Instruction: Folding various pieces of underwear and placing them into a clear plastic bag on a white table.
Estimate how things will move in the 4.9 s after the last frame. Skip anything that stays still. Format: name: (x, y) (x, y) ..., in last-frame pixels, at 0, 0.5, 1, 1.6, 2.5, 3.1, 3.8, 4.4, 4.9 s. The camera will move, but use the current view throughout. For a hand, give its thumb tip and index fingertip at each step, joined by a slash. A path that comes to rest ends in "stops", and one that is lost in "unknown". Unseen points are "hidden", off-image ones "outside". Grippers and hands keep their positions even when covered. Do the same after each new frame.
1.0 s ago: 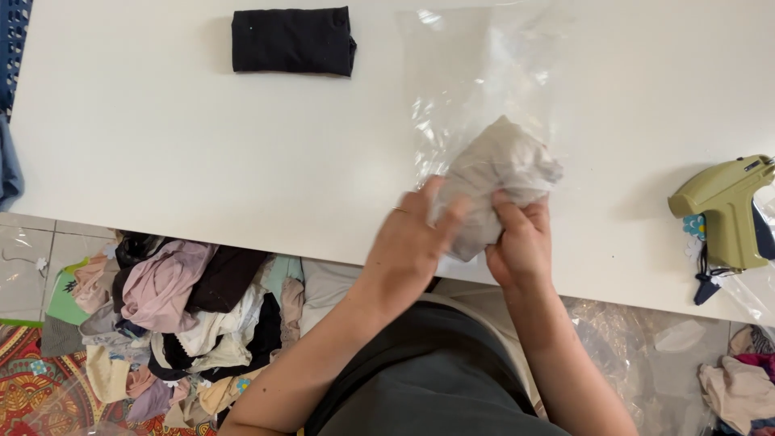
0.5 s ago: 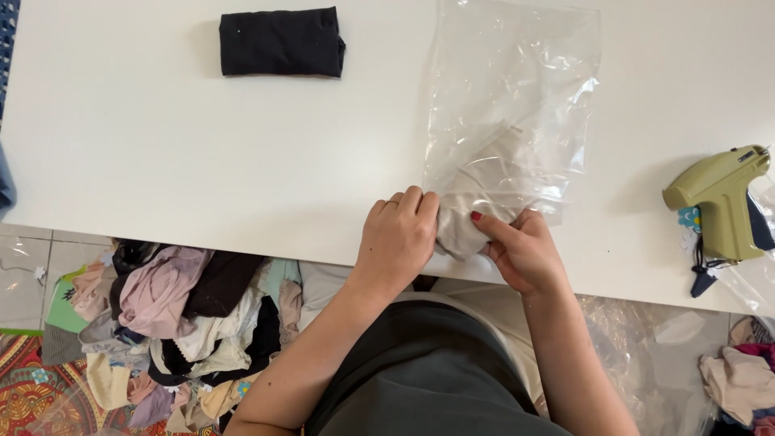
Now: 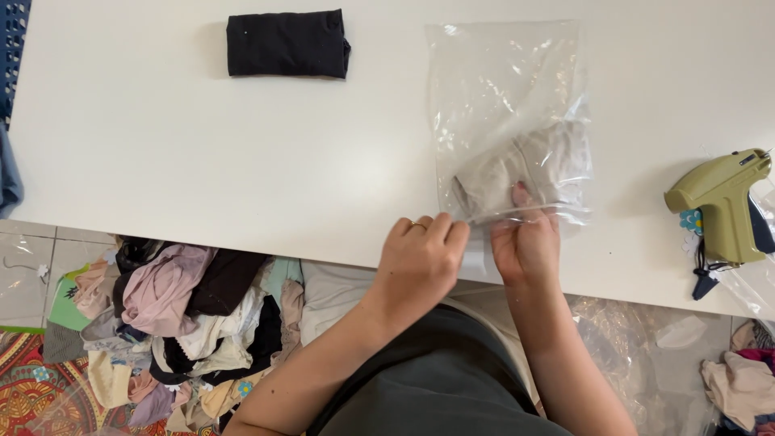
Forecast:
folded beige underwear: (521, 173) (493, 172) (483, 165) (481, 147) (448, 117) (432, 63) (425, 52) (445, 59) (445, 59)
clear plastic bag: (509, 127) (480, 125) (473, 129) (476, 129) (452, 124) (460, 133) (459, 128) (464, 143) (464, 143)
left hand: (439, 238)/(451, 244) (441, 242)/(448, 250) (434, 244)/(439, 256) (435, 249)/(441, 267) (513, 183)/(527, 169) (525, 220)/(527, 208) (498, 213)/(524, 196) (331, 73)/(321, 40) (310, 63)/(293, 40)
right hand: (512, 190)/(514, 177) (487, 216)/(489, 219) (464, 249)/(464, 250) (425, 203)/(425, 151) (398, 176)/(421, 114) (378, 116)/(401, 48) (390, 122)/(421, 49) (464, 279)/(463, 227) (489, 307)/(485, 256)

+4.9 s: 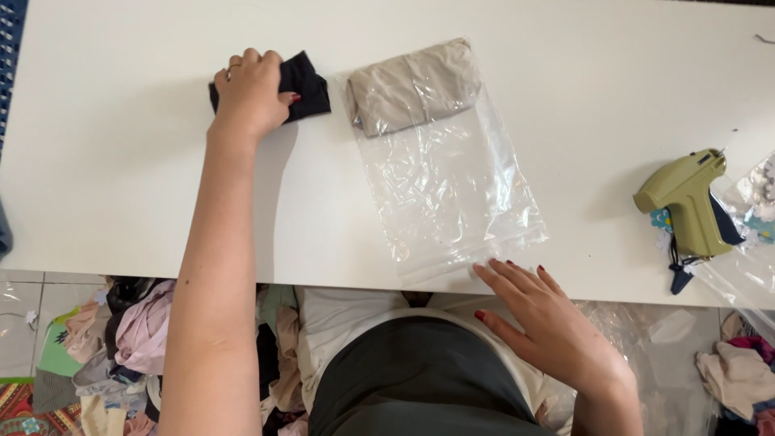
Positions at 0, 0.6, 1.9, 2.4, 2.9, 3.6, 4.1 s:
folded black underwear: (271, 88) (427, 167) (580, 306) (504, 279) (481, 210) (457, 214) (434, 178)
clear plastic bag: (442, 163) (442, 163) (440, 147) (445, 150) (447, 159) (438, 158) (435, 164)
left hand: (293, 95)/(276, 75) (416, 158)/(377, 128) (466, 237)/(471, 233) (463, 239)/(481, 247) (472, 250)/(486, 261) (465, 247)/(472, 254) (471, 259)/(476, 269)
right hand: (479, 317)/(472, 267) (482, 307)/(474, 245) (580, 303)/(552, 272) (495, 265)/(491, 255) (480, 230)/(484, 219) (476, 273)/(466, 259) (402, 239)/(405, 185)

